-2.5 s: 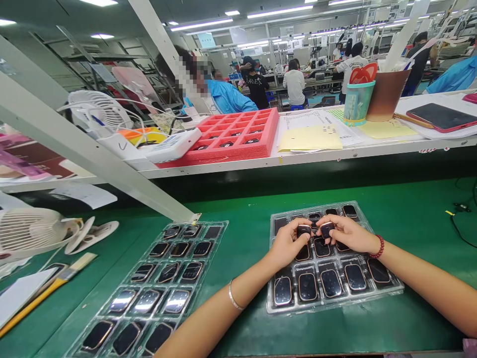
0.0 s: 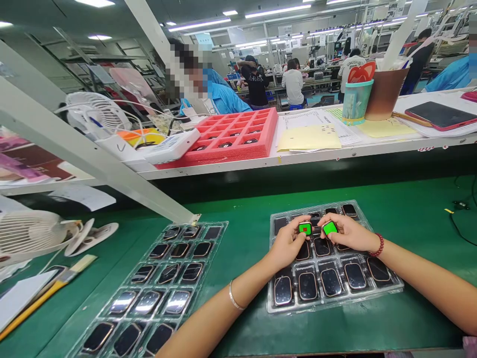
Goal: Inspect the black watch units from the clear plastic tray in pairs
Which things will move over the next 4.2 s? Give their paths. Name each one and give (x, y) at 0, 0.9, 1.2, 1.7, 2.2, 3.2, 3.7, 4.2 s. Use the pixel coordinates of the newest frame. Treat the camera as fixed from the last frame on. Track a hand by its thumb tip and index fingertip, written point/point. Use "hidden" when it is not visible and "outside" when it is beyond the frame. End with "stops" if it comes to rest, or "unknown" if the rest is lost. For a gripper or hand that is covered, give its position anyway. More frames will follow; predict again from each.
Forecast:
black smartwatch unit with rose-gold rim: (305, 229) (304, 229) (303, 230) (297, 220) (289, 213) (308, 235) stops
black smartwatch unit with rose-gold rim: (329, 229) (328, 228) (327, 229) (330, 216) (335, 207) (322, 233) stops
left hand: (307, 234)/(312, 218) (307, 238)/(312, 221) (307, 235)/(311, 223) (308, 230)/(301, 209) (282, 206)/(301, 213) (317, 249)/(317, 226) stops
right hand: (328, 239)/(320, 228) (331, 238)/(318, 226) (328, 236)/(317, 226) (330, 229)/(321, 205) (340, 199)/(325, 215) (328, 235)/(315, 222) stops

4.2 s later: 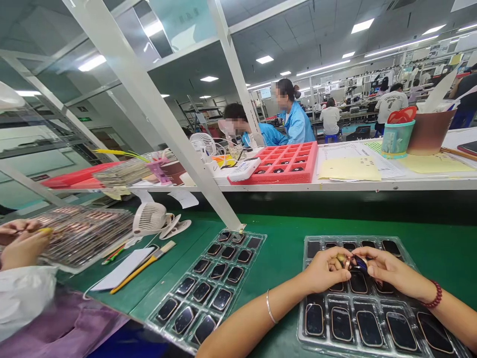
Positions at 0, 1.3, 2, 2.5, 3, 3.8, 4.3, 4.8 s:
black smartwatch unit with rose-gold rim: (345, 264) (339, 254) (339, 254) (350, 285) (339, 265) (343, 260) stops
black smartwatch unit with rose-gold rim: (359, 265) (362, 261) (362, 260) (331, 245) (314, 246) hidden hidden hidden
left hand: (354, 279)/(354, 259) (344, 266)/(346, 245) (342, 262)/(346, 244) (352, 289)/(364, 284) (348, 272)/(353, 264) (339, 259)/(348, 242) (340, 262)/(348, 247) (341, 264)/(348, 251)
right hand: (366, 269)/(350, 252) (363, 269)/(352, 255) (362, 265)/(352, 253) (327, 239)/(322, 237) (323, 244)/(311, 240) (333, 233)/(330, 229) (332, 238)/(329, 235) (333, 238)/(329, 236)

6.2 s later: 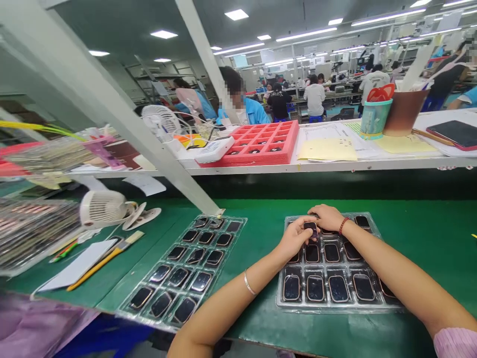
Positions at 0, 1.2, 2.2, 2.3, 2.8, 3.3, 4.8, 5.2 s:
black smartwatch unit with rose-gold rim: hidden (307, 227) (317, 221) (319, 223) (319, 225) (317, 223) (318, 230) (318, 229)
black smartwatch unit with rose-gold rim: hidden (323, 217) (336, 219) (336, 220) (334, 225) (334, 223) (335, 232) (335, 232)
left hand: (315, 232)/(318, 222) (307, 228)/(311, 222) (315, 220)/(320, 209) (316, 223)/(322, 212) (318, 225)/(321, 216) (320, 228)/(321, 215) (323, 230)/(325, 225) (323, 231)/(326, 225)
right hand: (312, 220)/(309, 217) (320, 219)/(316, 214) (339, 220)/(331, 207) (340, 219)/(330, 207) (339, 226)/(328, 217) (336, 226)/(327, 215) (332, 231)/(326, 228) (332, 232)/(325, 228)

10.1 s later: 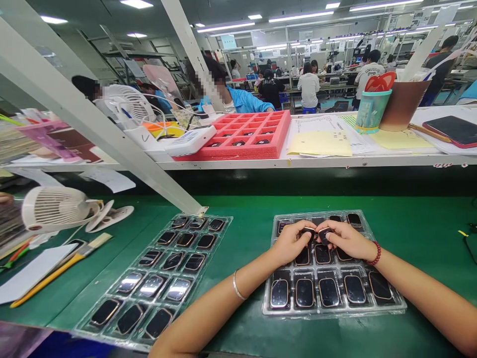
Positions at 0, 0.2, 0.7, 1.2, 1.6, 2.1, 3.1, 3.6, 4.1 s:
left hand: (311, 234)/(317, 230) (311, 234)/(318, 230) (311, 234)/(319, 230) (310, 232)/(316, 226) (312, 235)/(315, 221) stops

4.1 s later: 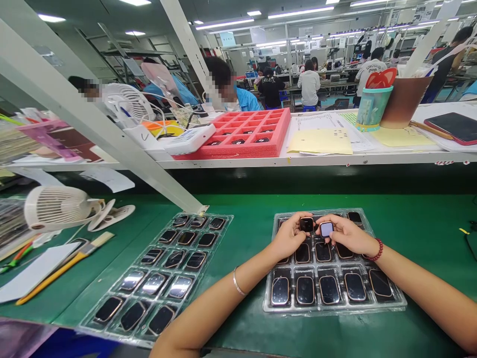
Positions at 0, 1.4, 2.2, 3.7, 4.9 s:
left hand: (306, 236)/(313, 217) (310, 225)/(313, 209) (315, 233)/(315, 217) (315, 233)/(315, 219) (310, 234)/(314, 215)
right hand: (329, 237)/(317, 225) (329, 225)/(318, 209) (325, 238)/(318, 224) (324, 238)/(317, 226) (327, 228)/(315, 219)

